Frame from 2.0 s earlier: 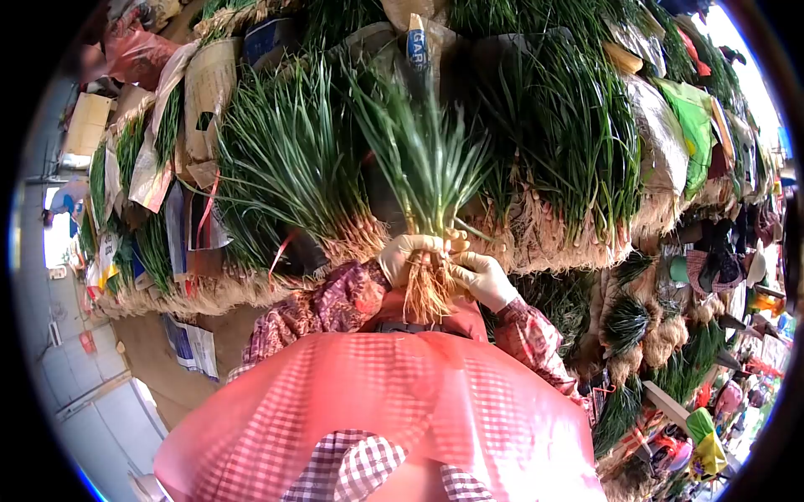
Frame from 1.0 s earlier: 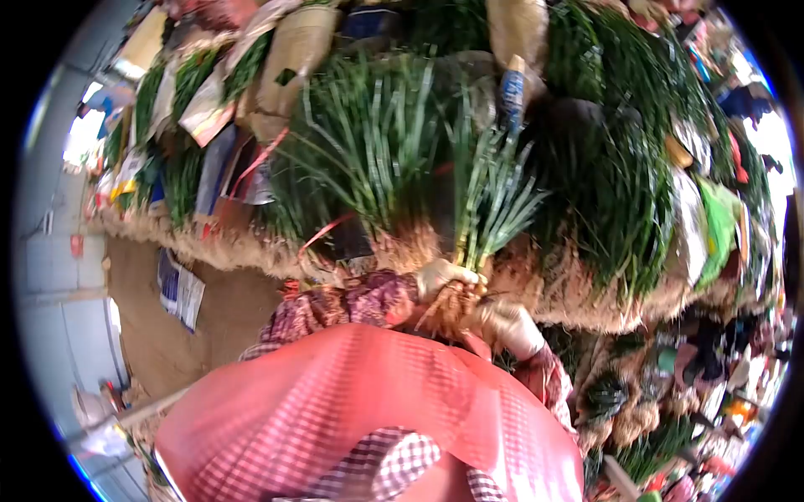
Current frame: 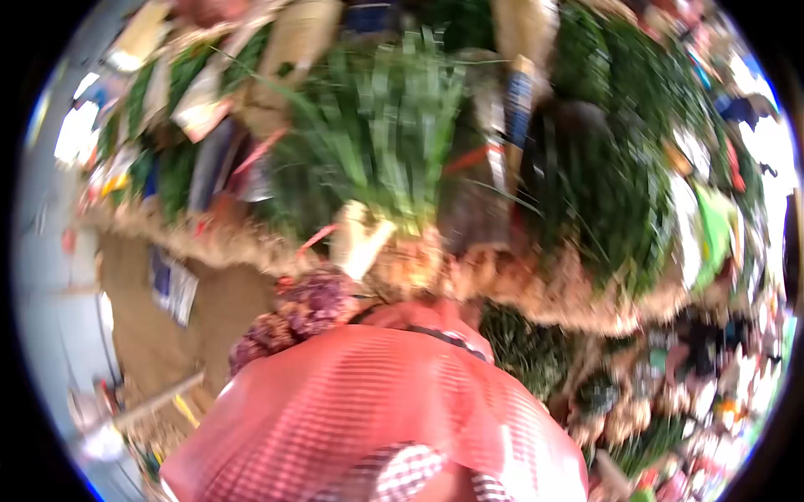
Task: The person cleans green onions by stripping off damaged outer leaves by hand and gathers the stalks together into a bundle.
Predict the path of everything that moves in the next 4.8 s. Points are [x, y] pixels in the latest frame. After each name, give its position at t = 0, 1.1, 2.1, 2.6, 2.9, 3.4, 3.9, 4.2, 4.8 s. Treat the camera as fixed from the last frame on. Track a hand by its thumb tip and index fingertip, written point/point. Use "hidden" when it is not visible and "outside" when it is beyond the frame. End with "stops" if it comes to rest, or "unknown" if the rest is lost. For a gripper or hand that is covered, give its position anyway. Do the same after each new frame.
bunch of green onions: hidden [551, 236] [526, 233] [520, 231] [505, 212] [520, 211] [531, 231] [531, 219] [532, 233]
left hand: [396, 223]/[381, 212] [517, 288]/[520, 292] [525, 272]/[527, 282] [512, 281]/[518, 292] [504, 266]/[506, 283] [503, 283]/[496, 285] [512, 274]/[523, 286] [519, 267]/[532, 274] [532, 278]/[533, 281]
right hand: [517, 389]/[518, 388] [533, 272]/[527, 276] [543, 277]/[536, 275] [522, 274]/[518, 263] [518, 262]/[521, 268] [529, 259]/[528, 267] [574, 269]/[567, 268] [547, 351]/[551, 354] [536, 269]/[529, 272]

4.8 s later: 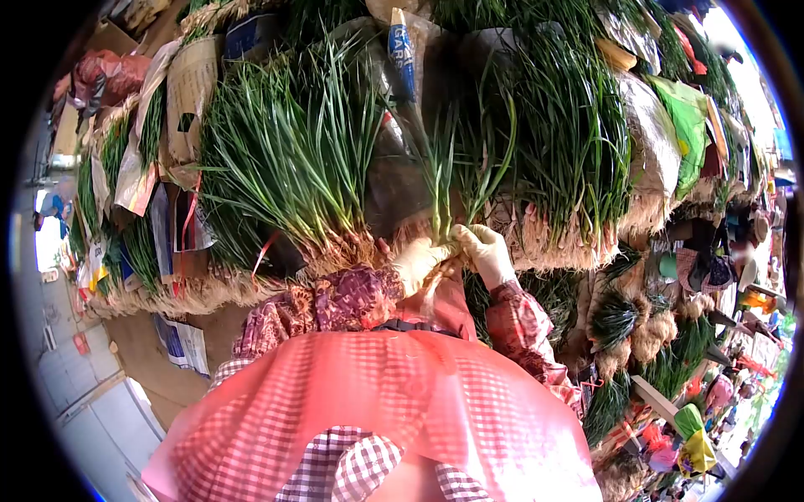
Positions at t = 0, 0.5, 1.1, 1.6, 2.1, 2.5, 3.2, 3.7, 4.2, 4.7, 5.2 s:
bunch of green onions: [441, 195] [433, 203] [450, 190] [398, 143] [423, 165] [428, 186] [444, 200] [395, 174] [380, 175] [351, 167] [402, 191]
left hand: [456, 244]/[460, 246] [429, 248]/[441, 248] [460, 239]/[465, 242] [416, 205]/[426, 201] [441, 217]/[445, 213] [440, 234]/[444, 230] [427, 239]/[440, 243] [414, 236]/[420, 223] [404, 229]/[402, 234] [384, 222]/[386, 230] [422, 245]/[423, 243]
right hand: [460, 231]/[457, 236] [508, 285]/[510, 295] [472, 222]/[471, 222] [493, 214]/[502, 216] [454, 222]/[454, 229] [452, 209]/[451, 216] [477, 234]/[484, 234] [469, 232]/[485, 224] [516, 246]/[521, 238] [461, 196]/[469, 197] [424, 230]/[425, 235]

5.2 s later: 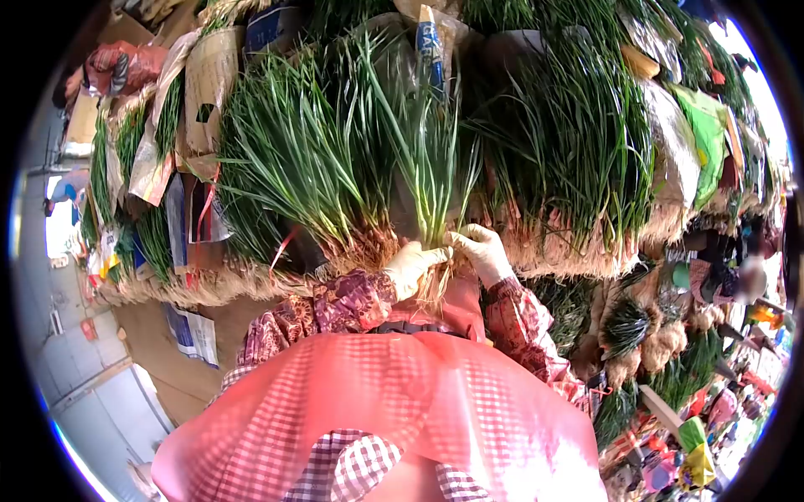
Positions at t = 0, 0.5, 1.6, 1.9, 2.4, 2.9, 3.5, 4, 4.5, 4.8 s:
bunch of green onions: [431, 191] [415, 192] [408, 195] [419, 194] [439, 207] [428, 202] [431, 196] [451, 204] [439, 205] [440, 199]
left hand: [449, 247]/[450, 244] [414, 253]/[429, 244] [427, 257]/[427, 250] [436, 252]/[437, 247] [449, 271]/[453, 266] [435, 255]/[442, 248] [441, 254]/[442, 248] [444, 257]/[448, 255] [442, 268]/[452, 262] [456, 258]/[460, 251]
right hand: [452, 231]/[453, 237] [505, 295]/[508, 297] [459, 232]/[462, 230] [465, 265]/[465, 264] [457, 266]/[460, 269] [478, 209]/[491, 199] [488, 222]/[483, 224] [455, 238]/[459, 238] [491, 220]/[503, 216] [467, 240]/[467, 242]

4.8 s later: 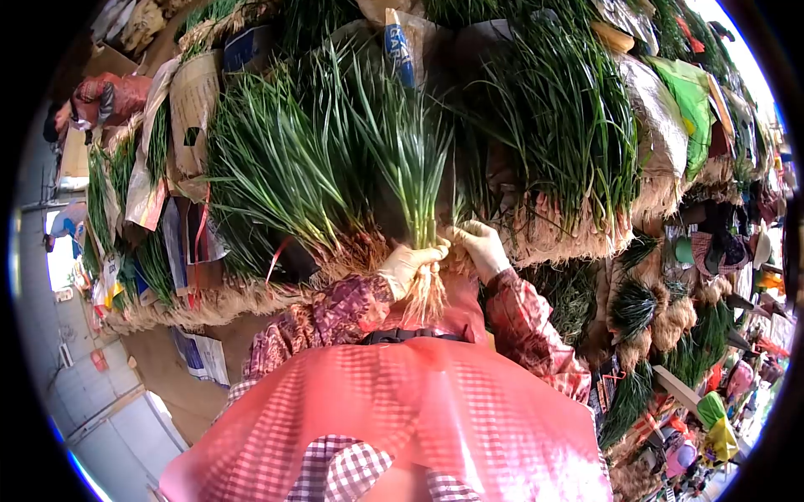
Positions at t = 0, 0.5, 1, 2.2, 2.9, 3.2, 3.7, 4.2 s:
bunch of green onions: [420, 195] [406, 200] [406, 198] [409, 195] [399, 187] [405, 192] [428, 190] [428, 191]
left hand: [441, 251]/[445, 244] [424, 257]/[428, 247] [405, 254]/[418, 247] [422, 249]/[431, 240] [402, 231]/[423, 223] [402, 245]/[425, 237] [462, 239]/[477, 237] [455, 251]/[466, 249]
right hand: [451, 232]/[453, 234] [465, 227]/[461, 231] [434, 227]/[423, 224] [465, 215]/[477, 208] [429, 201]/[426, 199] [435, 197]/[433, 193] [433, 240]/[436, 225] [440, 234]/[445, 221]

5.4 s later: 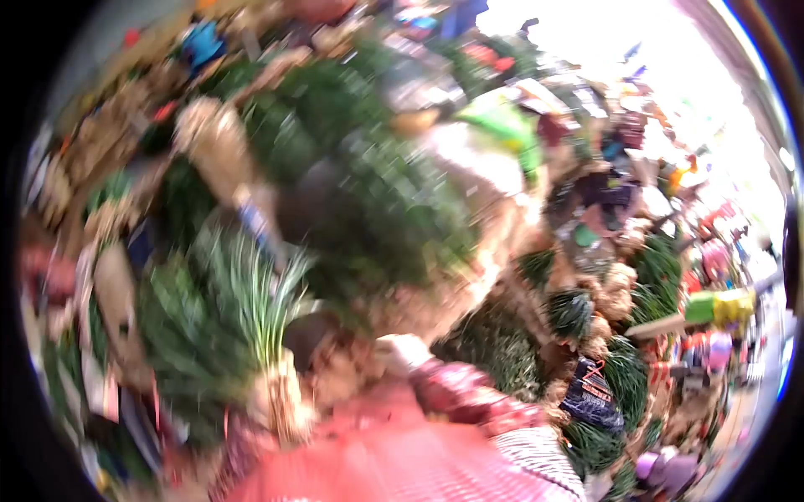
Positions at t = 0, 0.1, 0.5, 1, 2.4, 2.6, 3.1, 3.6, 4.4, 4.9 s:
bunch of green onions: [264, 320] [224, 309] [249, 310] [297, 328] [288, 338] [292, 335] [295, 329] [258, 314] [293, 331] [297, 336]
left hand: [279, 371]/[281, 366] [241, 352]/[246, 347] [287, 336]/[285, 329] [333, 364]/[331, 357] [313, 376]/[315, 363] [320, 373]/[322, 361] [326, 363]/[328, 359] [289, 349]/[286, 332] [321, 370]/[323, 359] [331, 371]/[334, 370]
right hand: [375, 356]/[380, 353] [410, 390]/[418, 387] [366, 335]/[375, 326] [333, 344]/[338, 345] [410, 385]/[420, 385] [366, 319]/[376, 313] [328, 344]/[331, 349] [342, 331]/[350, 320] [347, 332]/[346, 337] [319, 342]/[326, 336]

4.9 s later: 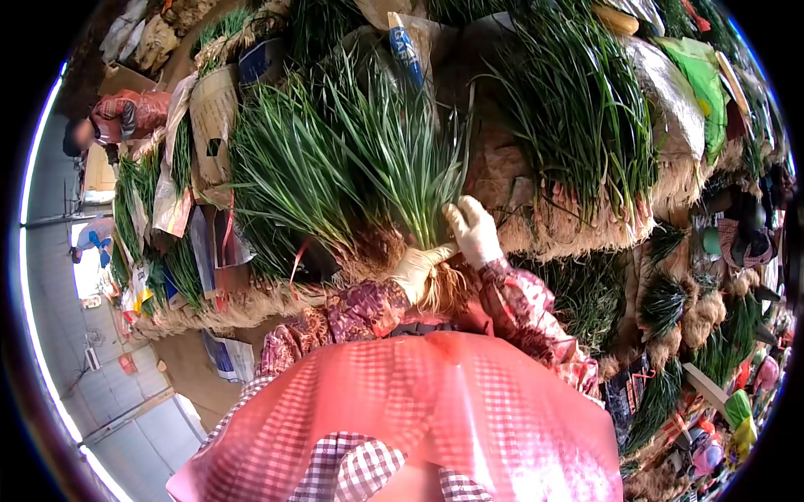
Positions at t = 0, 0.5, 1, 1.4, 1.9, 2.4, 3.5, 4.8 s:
bunch of green onions: [423, 191] [418, 189] [390, 173] [438, 171] [422, 184] [364, 199] [227, 220] [227, 220]
left hand: [450, 248]/[453, 247] [420, 243]/[436, 245] [416, 230]/[427, 223] [468, 229]/[473, 225] [429, 245]/[437, 248] [364, 285]/[372, 280] [322, 255]/[311, 237] [316, 177]/[271, 157]
right hand: [449, 208]/[458, 204] [457, 224]/[452, 223] [531, 263]/[544, 263] [483, 247]/[492, 252] [447, 241]/[442, 231] [439, 176]/[444, 166] [391, 190]/[399, 181] [329, 161]/[344, 154]

